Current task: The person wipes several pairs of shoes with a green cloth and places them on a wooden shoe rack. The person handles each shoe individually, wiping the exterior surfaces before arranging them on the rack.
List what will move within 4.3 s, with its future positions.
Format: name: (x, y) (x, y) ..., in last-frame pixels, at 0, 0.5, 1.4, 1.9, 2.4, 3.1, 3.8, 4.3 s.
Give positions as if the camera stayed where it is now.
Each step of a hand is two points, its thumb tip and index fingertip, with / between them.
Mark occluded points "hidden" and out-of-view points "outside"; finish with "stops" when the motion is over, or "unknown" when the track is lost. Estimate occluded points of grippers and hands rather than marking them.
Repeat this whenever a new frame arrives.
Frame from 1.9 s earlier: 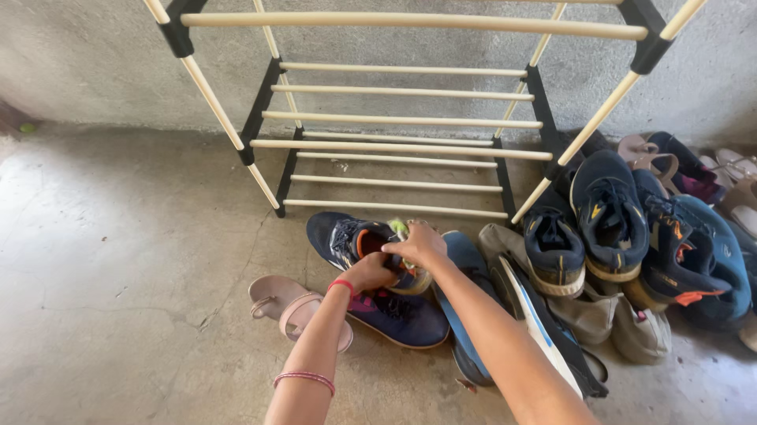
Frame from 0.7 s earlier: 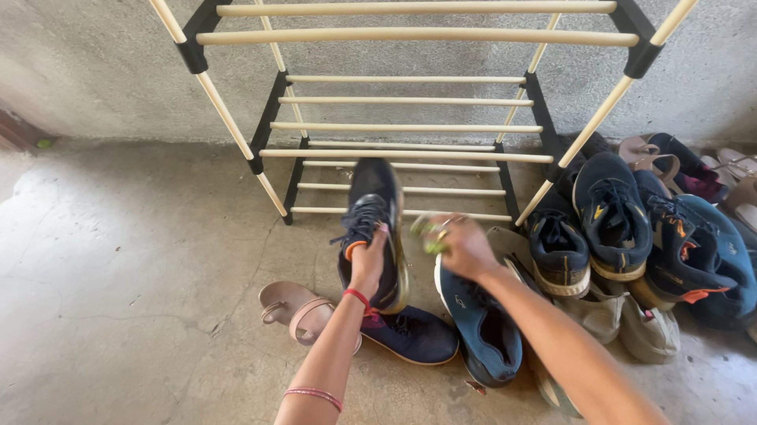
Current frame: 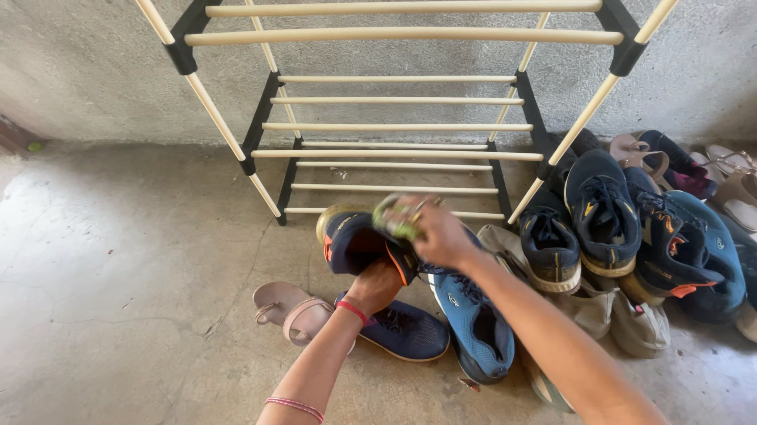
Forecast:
navy sneaker with orange heel tab: (381, 244) (381, 242) (386, 236) (371, 217) (357, 228) (391, 228) (425, 245) (437, 225)
green and white cloth: (397, 218) (380, 212) (453, 192) (384, 241) (409, 268) (517, 275) stops
left hand: (395, 277)/(401, 268) (385, 276)/(391, 269) (399, 235)/(397, 226) (339, 211)/(355, 217) (323, 213)/(344, 206) (397, 209)/(398, 214) (421, 260)/(387, 233) (412, 242)/(393, 220)
right hand: (420, 230)/(394, 212) (407, 225)/(379, 197) (459, 226)/(447, 198) (386, 286)/(366, 251) (422, 286)/(396, 276) (412, 257)/(417, 226) (453, 253)/(457, 243) (474, 239)/(474, 226)

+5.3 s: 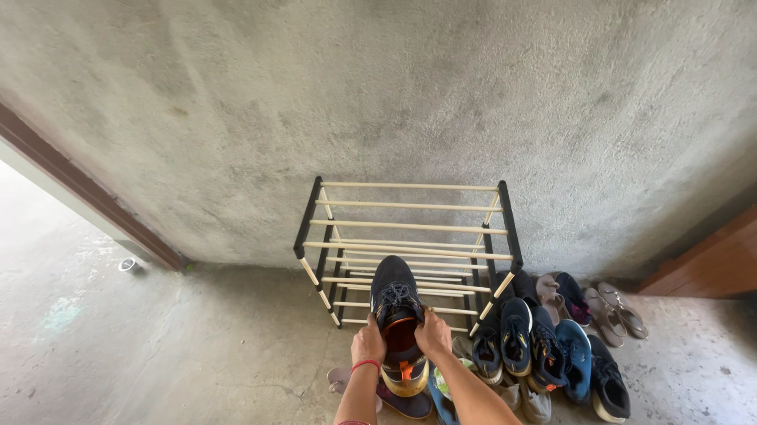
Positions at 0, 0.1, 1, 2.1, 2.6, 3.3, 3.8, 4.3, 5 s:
navy sneaker with orange heel tab: (397, 321) (391, 322) (339, 341) (330, 318) (340, 342) (364, 351) (370, 347) (362, 322) (363, 305)
left hand: (377, 332)/(372, 316) (366, 332)/(364, 317) (315, 343)/(315, 332) (306, 326)/(310, 307) (322, 352)/(320, 330) (350, 360)/(346, 344) (358, 351)/(355, 339) (353, 324)/(348, 319) (352, 308)/(351, 305)
right hand: (424, 323)/(426, 310) (415, 325)/(417, 310) (362, 339)/(369, 323) (348, 324)/(355, 318) (360, 346)/(367, 339) (380, 353)/(385, 345) (383, 348)/(386, 341) (374, 325)/(377, 318) (374, 307)/(378, 299)

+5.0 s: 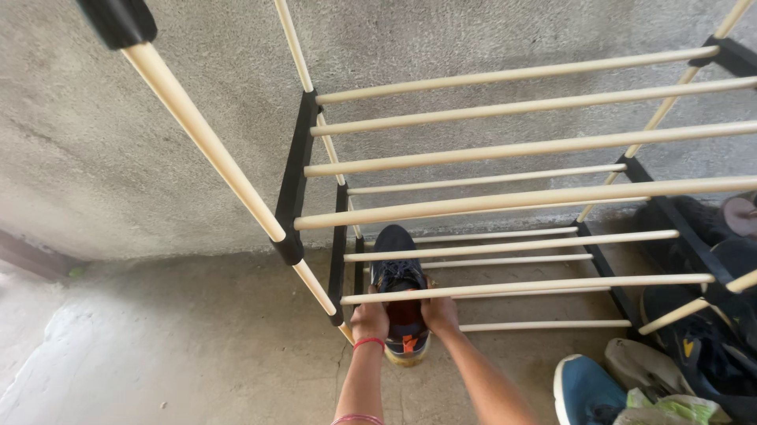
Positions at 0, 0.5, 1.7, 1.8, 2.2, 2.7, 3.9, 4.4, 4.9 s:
navy sneaker with orange heel tab: (400, 292) (394, 285) (382, 281) stops
green and white cloth: (668, 411) (668, 411) (668, 411) (668, 411) (668, 411) (668, 411) outside outside outside
left hand: (380, 302)/(376, 295) (373, 291)/(364, 274) (519, 367)/(499, 326) (545, 371)/(524, 328) (672, 380)/(642, 327) (660, 409)/(648, 353) outside outside outside
right hand: (424, 293)/(426, 275) (418, 289)/(418, 268) (560, 384)/(556, 347) (595, 391)/(591, 353) (750, 405)/(747, 358) outside/(684, 405) outside outside outside

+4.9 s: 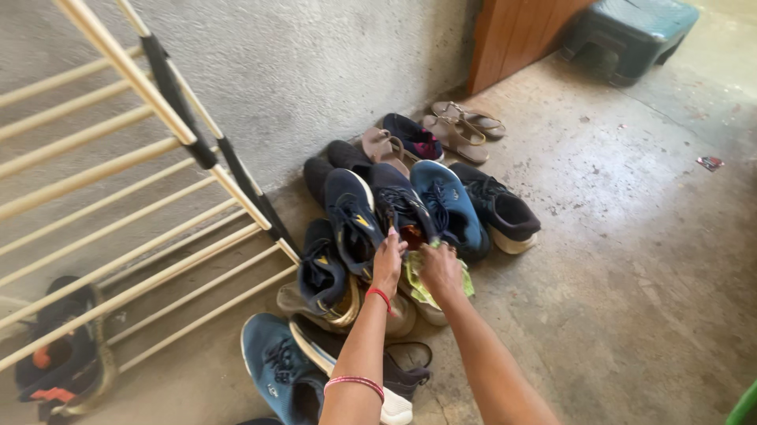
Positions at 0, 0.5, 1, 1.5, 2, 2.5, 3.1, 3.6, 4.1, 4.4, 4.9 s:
green and white cloth: (435, 277) (431, 298) (296, 424) outside outside outside outside outside (67, 421) (126, 408) (196, 396)
navy sneaker with orange heel tab: (402, 213) (401, 241) (293, 295) (156, 424) outside outside outside outside outside outside (206, 410)
left hand: (391, 231)/(397, 235) (351, 253)/(365, 257) (249, 293)/(273, 291) (178, 345)/(221, 356) (157, 388)/(177, 404) (171, 410)/(162, 372) (78, 384)/(118, 359) outside/(118, 367) (189, 384)/(162, 361) (184, 408)/(190, 363) (192, 381)/(222, 375)
right hand: (426, 265)/(422, 251) (430, 272)/(430, 245) (339, 313)/(345, 286) outside/(206, 411) outside (159, 381)/(163, 339) outside/(141, 379) (204, 354)/(205, 322) (120, 397)/(156, 344) (181, 361)/(207, 326) (225, 367)/(242, 341)

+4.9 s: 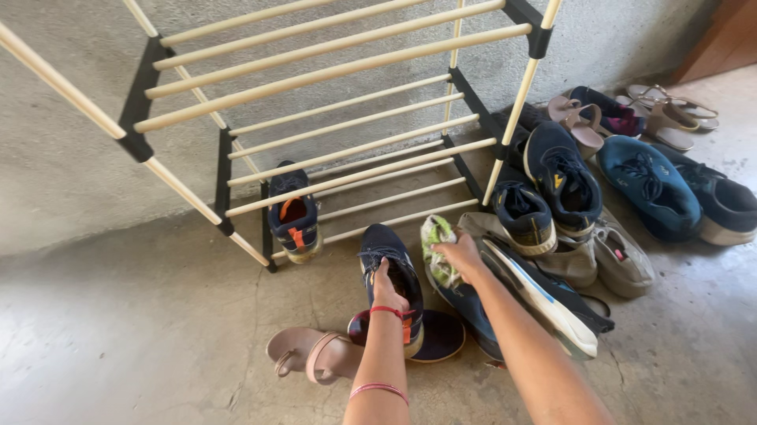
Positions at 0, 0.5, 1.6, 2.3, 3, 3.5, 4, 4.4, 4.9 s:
green and white cloth: (440, 248) (423, 273) (359, 232) (371, 215) (401, 213) (373, 253) (381, 211) (366, 253) (356, 249)
navy sneaker with orange heel tab: (390, 283) (391, 281) (355, 246) (347, 236) (336, 230) (333, 241) (348, 244) (348, 246) (362, 254)
left hand: (386, 257)/(396, 265) (402, 249)/(404, 264) (319, 233)/(348, 226) (314, 225)/(343, 219) (297, 231)/(325, 221) (294, 242)/(321, 228) (323, 232)/(356, 228) (319, 236)/(351, 235) (316, 239)/(364, 238)
right hand: (432, 247)/(440, 235) (415, 265)/(417, 258) (376, 253)/(350, 227) (385, 247)/(365, 202) (408, 244)/(395, 207) (384, 282)/(371, 260) (386, 250)/(378, 204) (388, 273)/(352, 256) (377, 274)/(344, 249)

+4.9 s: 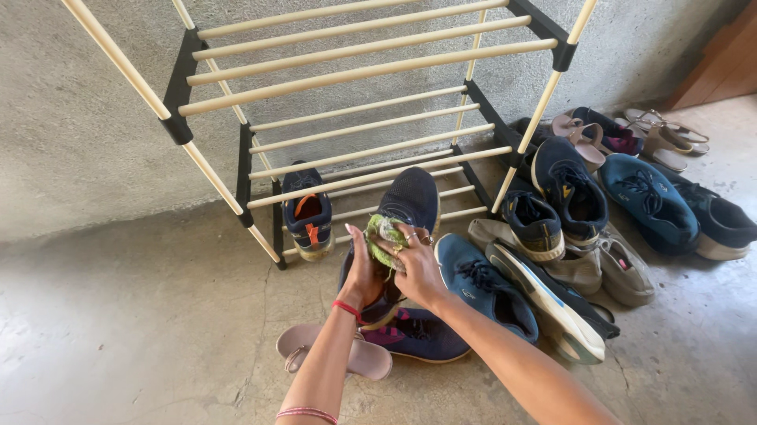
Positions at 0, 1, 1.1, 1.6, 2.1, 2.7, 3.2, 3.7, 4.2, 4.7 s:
green and white cloth: (386, 240) (471, 204) (434, 213) (456, 203) (483, 246) (402, 268) (395, 237) (417, 221) (459, 221) (444, 236)
navy sneaker with orange heel tab: (390, 244) (390, 244) (386, 248) (393, 259) (399, 288) (400, 305) (383, 250) (367, 244) (367, 234) (369, 230)
left hand: (347, 228)/(388, 233) (393, 243)/(394, 243) (400, 251)/(399, 247) (405, 264)/(402, 263) (398, 289)/(392, 285) (379, 268)/(395, 276) (357, 237)/(377, 237) (381, 246)/(388, 241) (379, 253)/(383, 247) (383, 249)/(381, 242)
right hand: (404, 265)/(375, 239) (473, 235)/(458, 207) (451, 239)/(425, 215) (464, 229)/(450, 197) (490, 263)/(478, 243) (422, 282)/(395, 267) (405, 253)/(378, 238) (431, 248)/(410, 218) (469, 247)/(456, 223) (452, 254)/(432, 231)

